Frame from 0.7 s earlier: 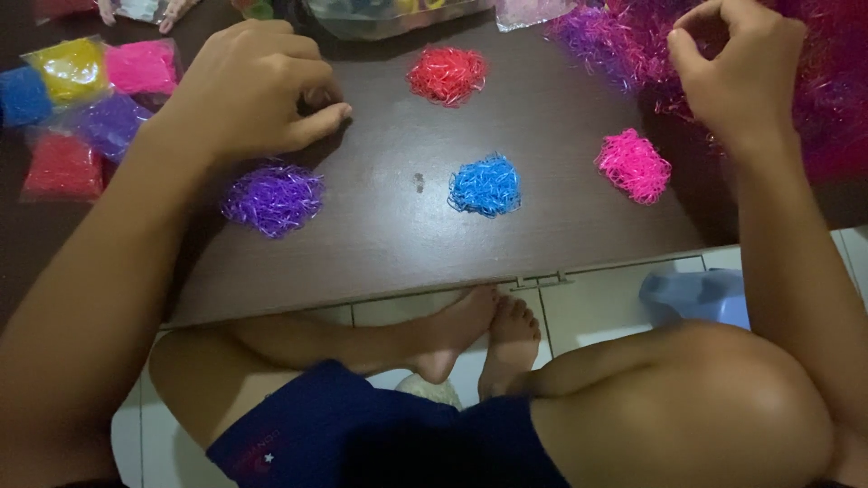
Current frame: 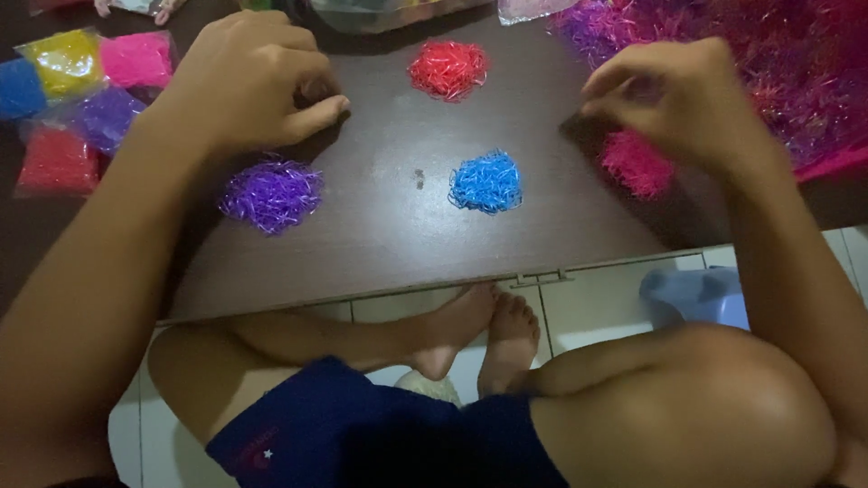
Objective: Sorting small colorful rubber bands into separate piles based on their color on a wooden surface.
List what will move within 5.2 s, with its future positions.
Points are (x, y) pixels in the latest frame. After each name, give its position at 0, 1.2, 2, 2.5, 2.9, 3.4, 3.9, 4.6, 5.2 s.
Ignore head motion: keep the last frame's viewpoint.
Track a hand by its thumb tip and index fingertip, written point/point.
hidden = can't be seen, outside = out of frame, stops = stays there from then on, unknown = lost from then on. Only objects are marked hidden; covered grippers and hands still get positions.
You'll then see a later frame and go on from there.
left hand: (333, 94)/(322, 85) (339, 98)/(325, 87) (334, 103)/(327, 91) (332, 87)/(320, 80) (334, 85)/(322, 78) (333, 83)/(319, 77) (334, 83)/(318, 82) (451, 192)/(440, 167) (325, 61)/(321, 68)
right hand: (594, 106)/(593, 92) (472, 215)/(457, 200) (470, 222)/(453, 197) (669, 75)/(662, 49) (652, 79)/(654, 63) (653, 75)/(657, 71) (647, 70)/(651, 62) (470, 180)/(472, 176) (483, 136)/(478, 134)

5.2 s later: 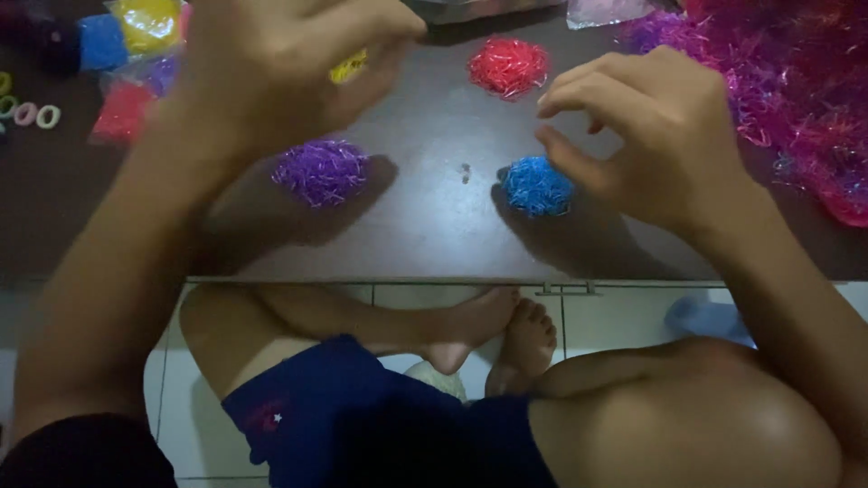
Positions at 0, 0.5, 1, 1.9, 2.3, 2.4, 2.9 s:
left hand: (406, 27)/(402, 34) (297, 151)/(303, 136) (360, 190)/(364, 131) (339, 80)/(340, 33) outside outside/(414, 3) (456, 52)/(464, 48)
right hand: (551, 122)/(547, 119) (577, 122)/(574, 105) (792, 44)/(762, 19) (817, 111)/(811, 87) (801, 156)/(798, 134) (802, 154)/(801, 136) (738, 91)/(734, 68)

